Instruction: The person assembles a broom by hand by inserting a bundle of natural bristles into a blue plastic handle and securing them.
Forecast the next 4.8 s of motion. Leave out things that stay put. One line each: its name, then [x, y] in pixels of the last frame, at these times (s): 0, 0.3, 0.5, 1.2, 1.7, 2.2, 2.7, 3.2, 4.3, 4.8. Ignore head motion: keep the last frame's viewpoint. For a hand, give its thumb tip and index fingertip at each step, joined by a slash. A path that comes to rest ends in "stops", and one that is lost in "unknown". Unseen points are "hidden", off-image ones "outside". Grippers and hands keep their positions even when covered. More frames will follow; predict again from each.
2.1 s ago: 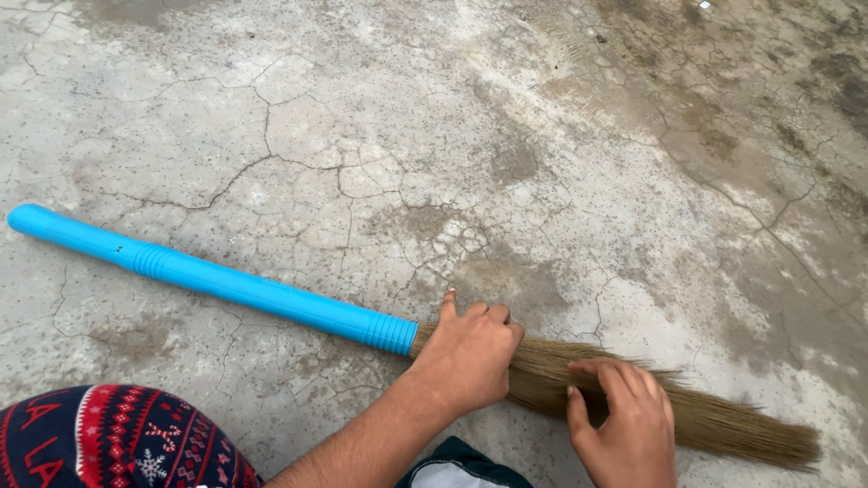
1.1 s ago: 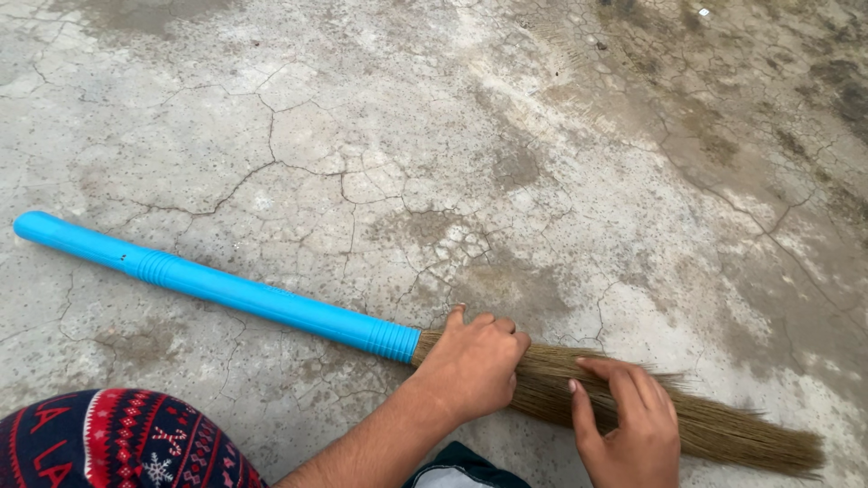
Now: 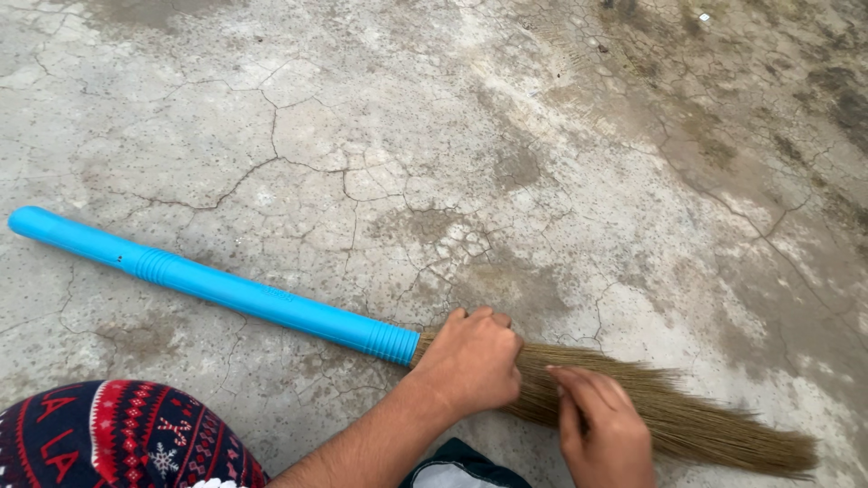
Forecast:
grass broom with blue plastic handle: [407, 347] [407, 348] [408, 348] [407, 347] [405, 347] [405, 349] [405, 347] [412, 345] [358, 310] [329, 275]
left hand: [499, 369]/[496, 366] [490, 370]/[502, 362] [490, 370]/[505, 357] [497, 376]/[505, 363] [497, 369]/[515, 342] [508, 389]/[514, 359] [497, 374]/[521, 331] [426, 352]/[427, 284] [422, 331]/[360, 312] [399, 242]/[344, 272]
right hand: [561, 391]/[552, 372] [544, 409]/[539, 393] [538, 415]/[536, 401] [535, 423]/[535, 401] [536, 407]/[540, 371] [538, 429]/[543, 388] [540, 423]/[542, 361] [550, 426]/[553, 347] [555, 380]/[590, 337] [578, 359]/[610, 327]

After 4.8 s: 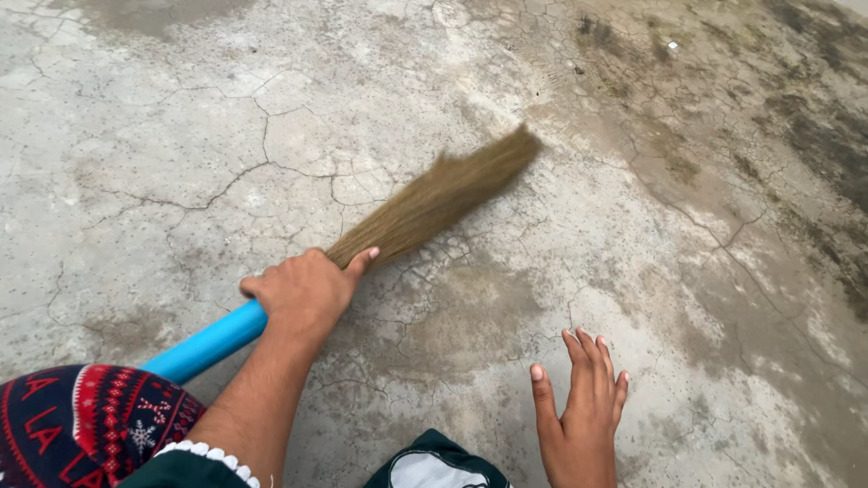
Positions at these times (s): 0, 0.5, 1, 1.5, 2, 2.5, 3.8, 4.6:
grass broom with blue plastic handle: [305, 287] [378, 345] [352, 320] [382, 339] [380, 354] [374, 352] [384, 350] [383, 349]
left hand: [374, 257]/[320, 285] [462, 358]/[387, 355] [428, 307]/[361, 324] [465, 349]/[392, 356] [443, 376]/[374, 364] [450, 343]/[381, 357] [486, 380]/[486, 383] [476, 368]/[484, 373]
right hand: [538, 369]/[568, 339] [534, 387]/[568, 346] [537, 382]/[563, 346] [528, 386]/[561, 340] [500, 415]/[526, 354] [512, 422]/[525, 381] [526, 386]/[534, 383] [535, 384]/[543, 386]

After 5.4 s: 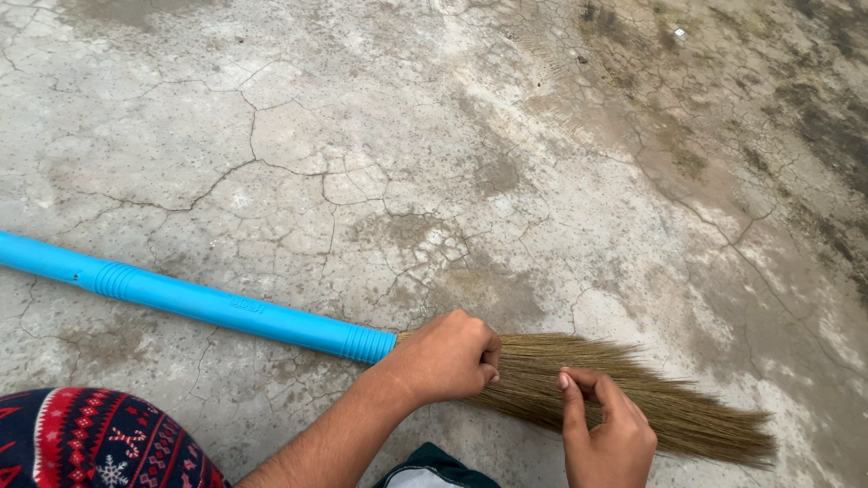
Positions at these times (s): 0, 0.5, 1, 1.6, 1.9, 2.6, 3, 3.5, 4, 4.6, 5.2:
left hand: [488, 378]/[482, 381] [488, 378]/[480, 381] [487, 381]/[482, 383] [483, 380]/[492, 383] [482, 380]/[491, 387] [478, 379]/[489, 390] [473, 372]/[487, 384] [474, 367]/[483, 373] [481, 358]/[486, 361] [464, 351]/[485, 354] [460, 372]/[469, 373]
right hand: [567, 379]/[570, 381] [558, 382]/[576, 406] [529, 389]/[536, 357] [521, 395]/[522, 382] [520, 399]/[526, 381] [537, 395]/[549, 373] [561, 388]/[575, 372] [567, 377]/[566, 367] [574, 375]/[575, 382] [537, 392]/[537, 385] [509, 415]/[513, 384]

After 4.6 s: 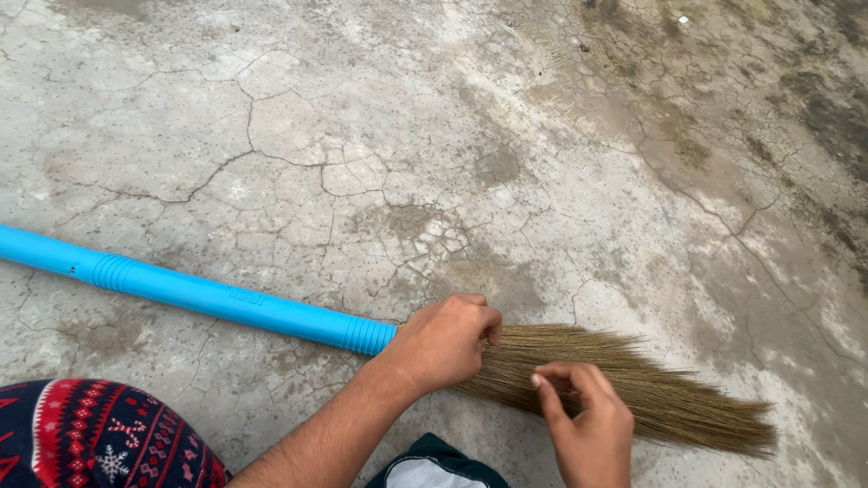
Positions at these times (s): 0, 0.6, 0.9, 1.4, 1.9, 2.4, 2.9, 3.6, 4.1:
left hand: [465, 342]/[487, 345] [461, 363]/[470, 364] [464, 363]/[474, 364] [470, 367]/[478, 370] [473, 361]/[480, 362] [479, 362]/[484, 360] [482, 355]/[487, 345] [481, 355]/[488, 355] [495, 405]/[507, 319]
right hand: [538, 383]/[538, 377] [510, 406]/[514, 376] [512, 413]/[514, 394] [524, 389]/[532, 377] [532, 386]/[539, 374] [555, 379]/[563, 355] [522, 393]/[517, 378] [508, 400]/[561, 343] [525, 397]/[629, 330]

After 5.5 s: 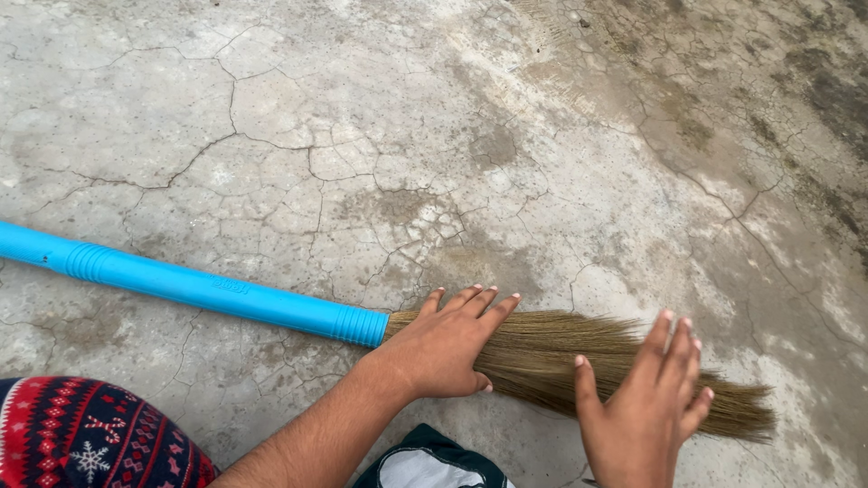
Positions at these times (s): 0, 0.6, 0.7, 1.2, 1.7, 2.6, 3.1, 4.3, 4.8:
left hand: [489, 394]/[512, 298] [553, 382]/[521, 303] [571, 399]/[539, 323] [535, 414]/[510, 405] [547, 420]/[526, 404] [475, 237]/[566, 345] [480, 243]/[602, 344] [522, 274]/[562, 351] [488, 257]/[523, 314]
right hand: [580, 359]/[673, 317] [508, 389]/[549, 305] [478, 394]/[523, 311] [445, 434]/[528, 349] [442, 450]/[500, 350] [679, 362]/[562, 304] [656, 356]/[538, 318] [623, 345]/[520, 337] [548, 363]/[546, 337]

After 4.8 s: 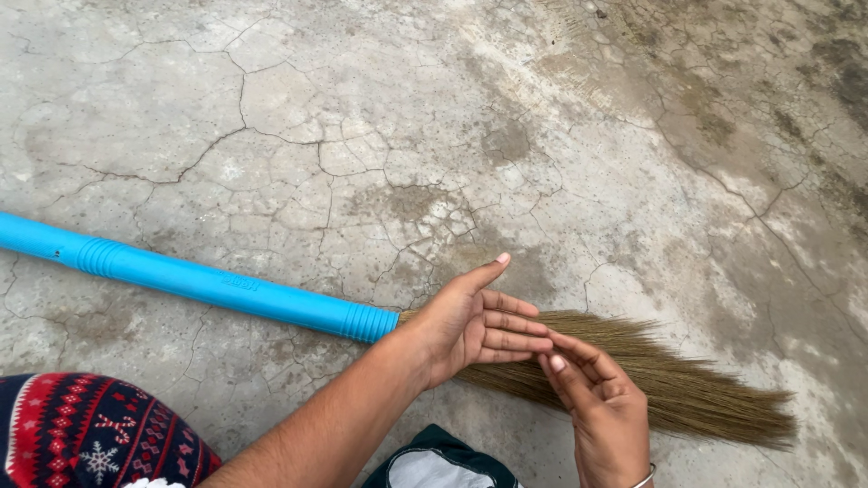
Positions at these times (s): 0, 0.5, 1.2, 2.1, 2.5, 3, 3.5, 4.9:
left hand: [499, 255]/[533, 313] [502, 256]/[534, 319] [498, 256]/[528, 317] [486, 240]/[538, 310] [466, 246]/[592, 300] [510, 262]/[641, 359] [457, 231]/[564, 286] [504, 292]/[501, 304]
right hand: [559, 363]/[557, 335] [542, 366]/[547, 346] [555, 359]/[543, 345] [555, 358]/[555, 341] [586, 363]/[557, 344] [607, 367]/[565, 354] [626, 341]/[563, 341] [513, 387]/[523, 362]

